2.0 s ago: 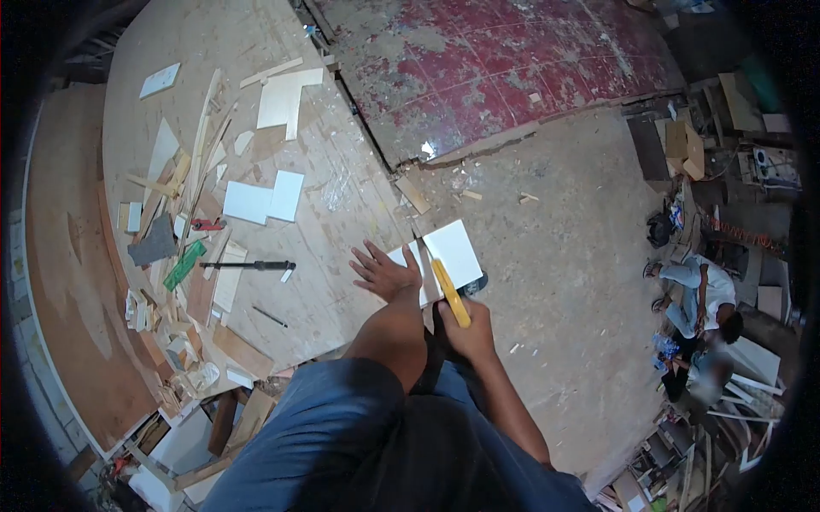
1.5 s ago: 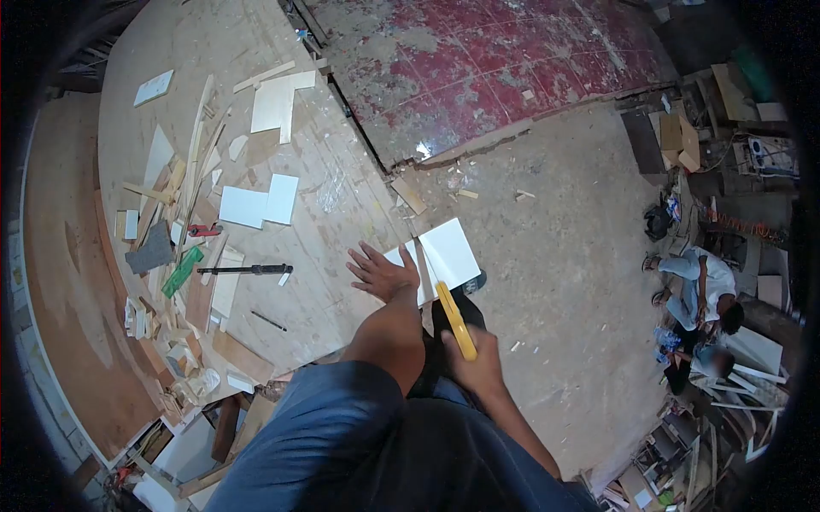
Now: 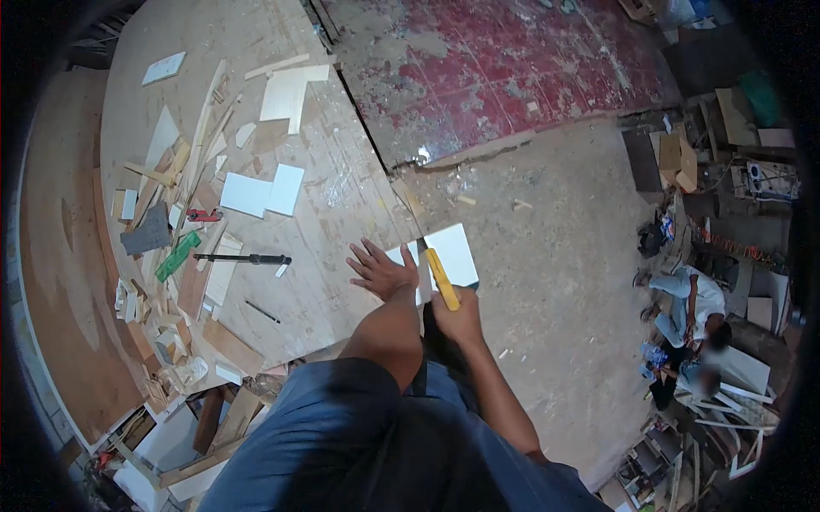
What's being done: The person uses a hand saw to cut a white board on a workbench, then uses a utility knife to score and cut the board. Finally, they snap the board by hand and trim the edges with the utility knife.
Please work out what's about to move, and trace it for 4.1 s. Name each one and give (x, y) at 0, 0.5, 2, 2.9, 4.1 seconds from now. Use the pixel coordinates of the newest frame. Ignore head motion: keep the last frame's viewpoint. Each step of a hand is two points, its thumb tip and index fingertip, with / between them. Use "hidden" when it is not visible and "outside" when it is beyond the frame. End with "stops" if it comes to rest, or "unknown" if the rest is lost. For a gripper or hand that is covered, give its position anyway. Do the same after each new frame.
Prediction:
hand saw with yellow handle: (432, 260) (427, 246) (443, 283) (425, 240) (443, 272)
left hand: (403, 246)/(362, 239) (406, 252)/(382, 227) unknown
right hand: (436, 294)/(443, 306) (428, 276)/(434, 283) (446, 321)/(452, 332) (423, 264)/(434, 279) (444, 303)/(448, 312)

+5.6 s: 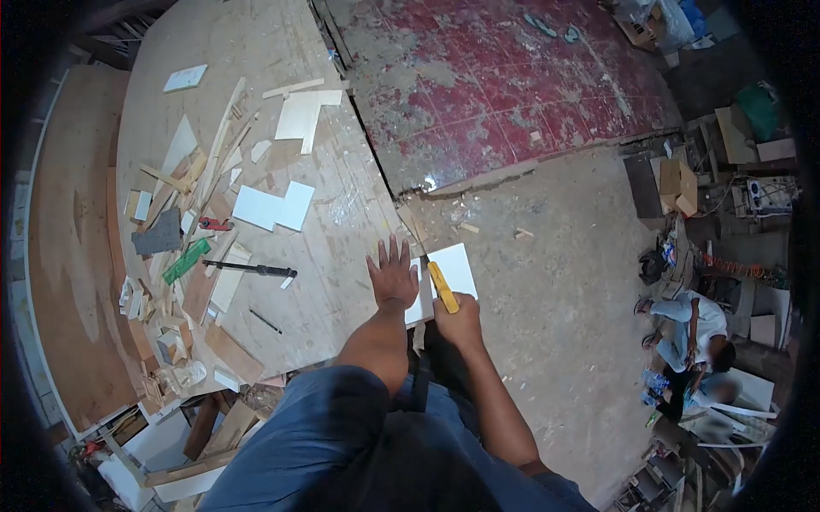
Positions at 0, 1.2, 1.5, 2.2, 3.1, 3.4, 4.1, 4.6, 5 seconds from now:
hand saw with yellow handle: (434, 270) (448, 287) (445, 288) (415, 356) (613, 157) (571, 144) (552, 152) (542, 171) (524, 198)
rectangular white board: (434, 282) (424, 265) (393, 262) (375, 288) (309, 269) (281, 317) (282, 377) (348, 366) (370, 372)
left hand: (414, 267)/(404, 241) (410, 275)/(378, 247) (382, 287)/(369, 281) (365, 330)/(334, 287) (315, 307)/(302, 284) (296, 368)/(285, 342) (305, 423)/(295, 405) (335, 419)/(321, 403) (342, 412)/(333, 393)
right hand: (437, 301)/(441, 305) (467, 331)/(477, 333) (478, 327)/(485, 333) (485, 390)/(489, 381) (611, 288)/(599, 282) (567, 269)/(547, 256) (524, 298)/(532, 292) (533, 296)/(525, 276) (519, 304)/(506, 284)

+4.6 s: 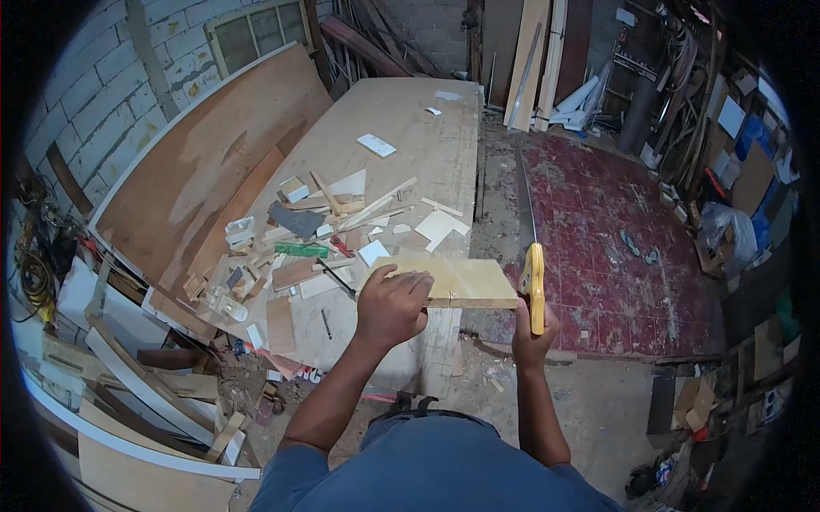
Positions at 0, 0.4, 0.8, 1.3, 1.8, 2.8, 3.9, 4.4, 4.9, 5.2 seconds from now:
hand saw with yellow handle: (534, 251) (527, 263) (528, 273) (526, 283) (519, 294) (496, 386) (494, 373) (494, 366) stops
rectangular white board: (442, 282) (440, 301) (442, 314) (449, 332) (454, 340) (429, 362) (443, 358) stops
notched white board offcut: (374, 253) (374, 253) (374, 253) (374, 253) (374, 253) (374, 253) (374, 253) (374, 253) (406, 267) (418, 320)
left hand: (418, 301)/(428, 280) (414, 311)/(420, 298) (419, 316)/(415, 307) (424, 324)/(421, 313) (435, 315)/(432, 310) (438, 340)/(431, 335) (424, 382)/(438, 341) (406, 299)/(398, 264) (422, 292)/(415, 269) (442, 340)/(424, 320)
right hand: (520, 303)/(519, 297) (513, 309)/(511, 303) (515, 316)/(511, 311) (515, 325)/(514, 322) (500, 340)/(514, 350) (477, 400)/(478, 409) (473, 388)/(476, 394) (468, 376)/(479, 383) stops

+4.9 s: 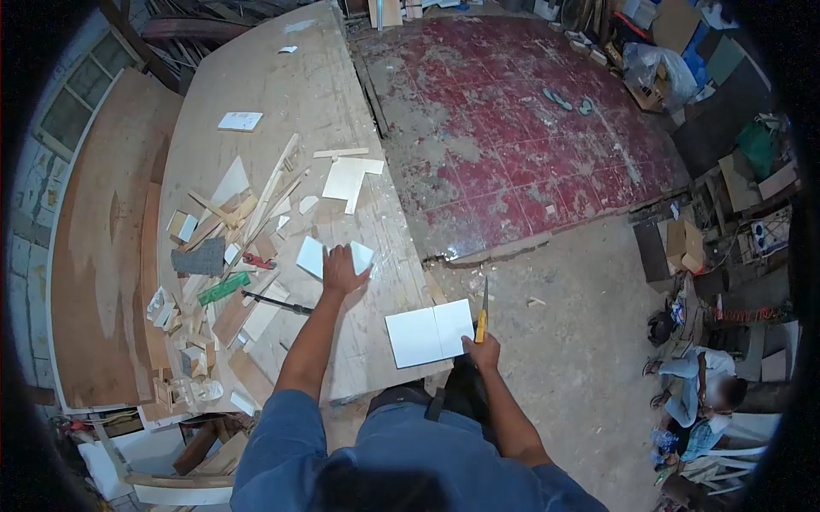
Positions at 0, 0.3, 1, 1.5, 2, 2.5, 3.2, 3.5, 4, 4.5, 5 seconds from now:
hand saw with yellow handle: (483, 315) (480, 313) (484, 314) (484, 313) (483, 310) (455, 317) (447, 341) (445, 333) stops
notched white board offcut: (334, 261) (382, 326) (400, 346) stops
left hand: (367, 272)/(346, 248) (419, 320)/(388, 306) (434, 324)/(421, 302) (430, 324)/(417, 305) (428, 316)/(419, 296) (430, 316)/(424, 295) (430, 321)/(430, 298) (431, 323)/(430, 306) stops
right hand: (463, 338)/(478, 339) (462, 337)/(476, 338) (466, 336)/(479, 342) (466, 336)/(480, 340) (467, 336)/(481, 339) (454, 347)/(454, 350) (445, 371)/(452, 381) (444, 366)/(453, 371) stops

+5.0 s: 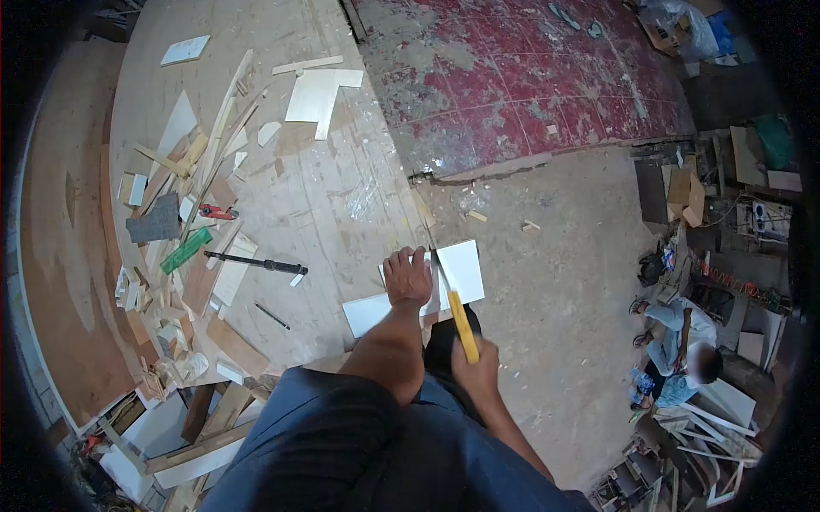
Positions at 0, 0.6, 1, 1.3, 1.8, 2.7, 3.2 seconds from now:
hand saw with yellow handle: (454, 300) (463, 301) (442, 280) (449, 303) (446, 331) (455, 313) (452, 278)
rectangular white board: (434, 276) (444, 302) (433, 280) (431, 278) (433, 276) (434, 278) (428, 251)
notched white board offcut: (388, 305) (396, 313) (386, 301) (387, 303) (386, 300) (388, 301) (385, 276)
left hand: (427, 265)/(421, 252) (437, 268)/(428, 263) (425, 259)/(416, 251) (424, 257)/(417, 251) (422, 256)/(418, 249) (423, 256)/(417, 250) (421, 233)/(412, 223)
right hand: (456, 340)/(460, 348) (457, 333)/(458, 341) (438, 316)/(446, 323) (447, 340)/(456, 349) (447, 375)/(456, 386) (451, 354)/(462, 361) (452, 315)/(460, 324)

